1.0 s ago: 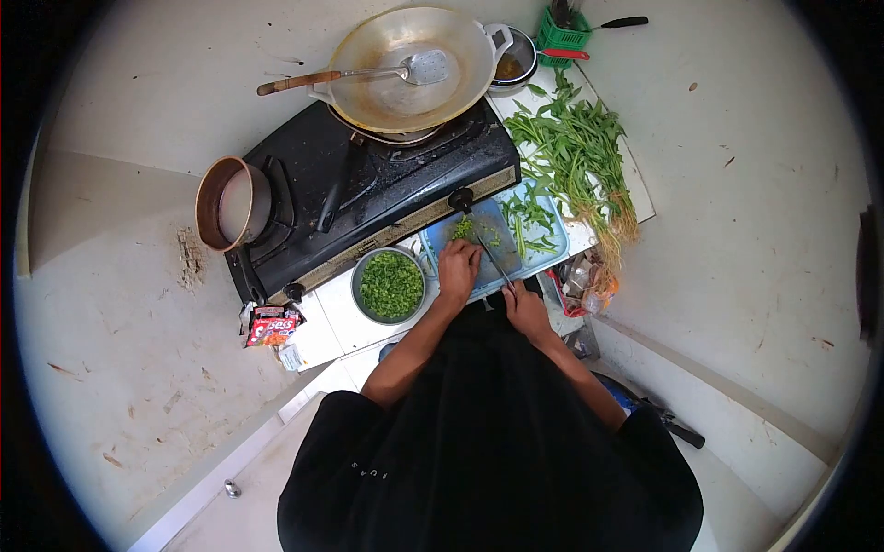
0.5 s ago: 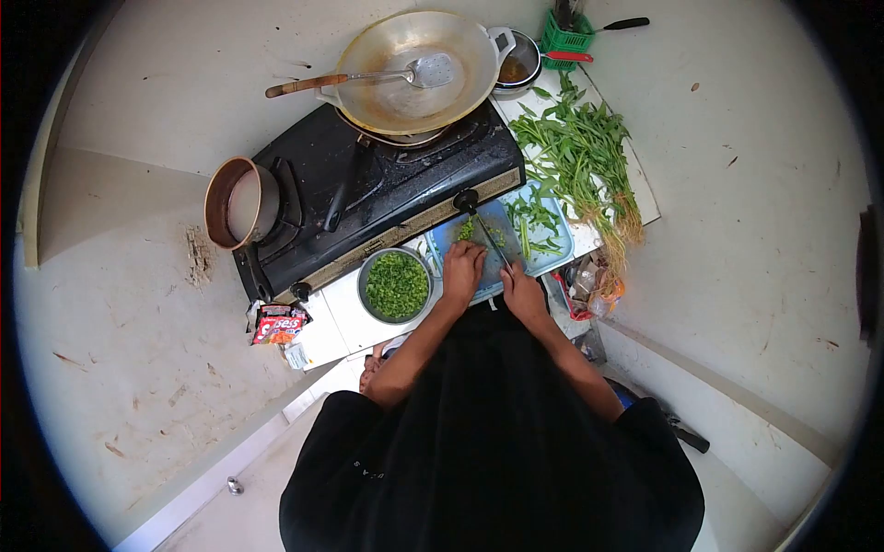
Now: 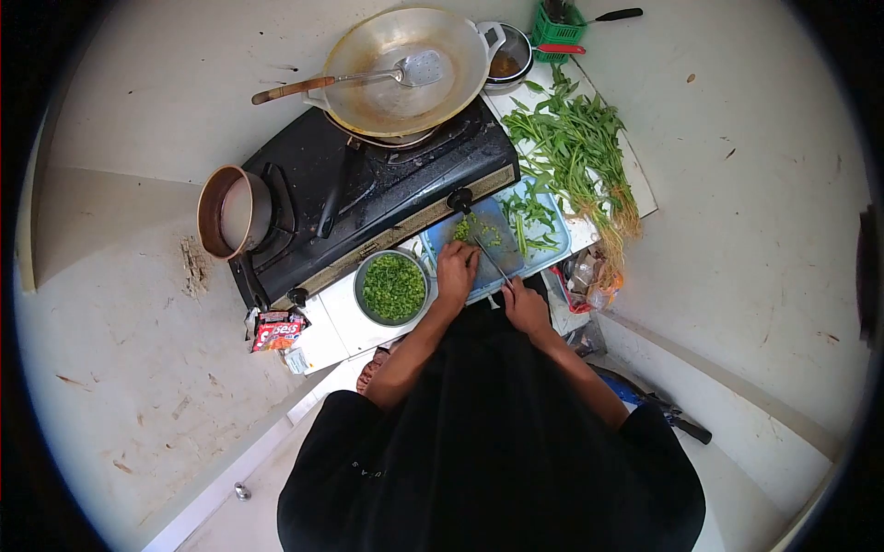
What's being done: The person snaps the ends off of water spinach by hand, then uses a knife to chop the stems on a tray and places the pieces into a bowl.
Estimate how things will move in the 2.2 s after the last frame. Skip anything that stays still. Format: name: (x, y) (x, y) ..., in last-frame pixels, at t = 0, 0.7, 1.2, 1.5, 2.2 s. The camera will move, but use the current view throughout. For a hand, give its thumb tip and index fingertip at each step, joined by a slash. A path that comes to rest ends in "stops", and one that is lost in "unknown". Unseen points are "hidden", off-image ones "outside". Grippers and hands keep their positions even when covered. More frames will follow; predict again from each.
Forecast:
right hand: (504, 284)/(512, 284) (501, 284)/(509, 285) (497, 277)/(506, 276) (497, 277)/(505, 277) (504, 269)/(511, 264)

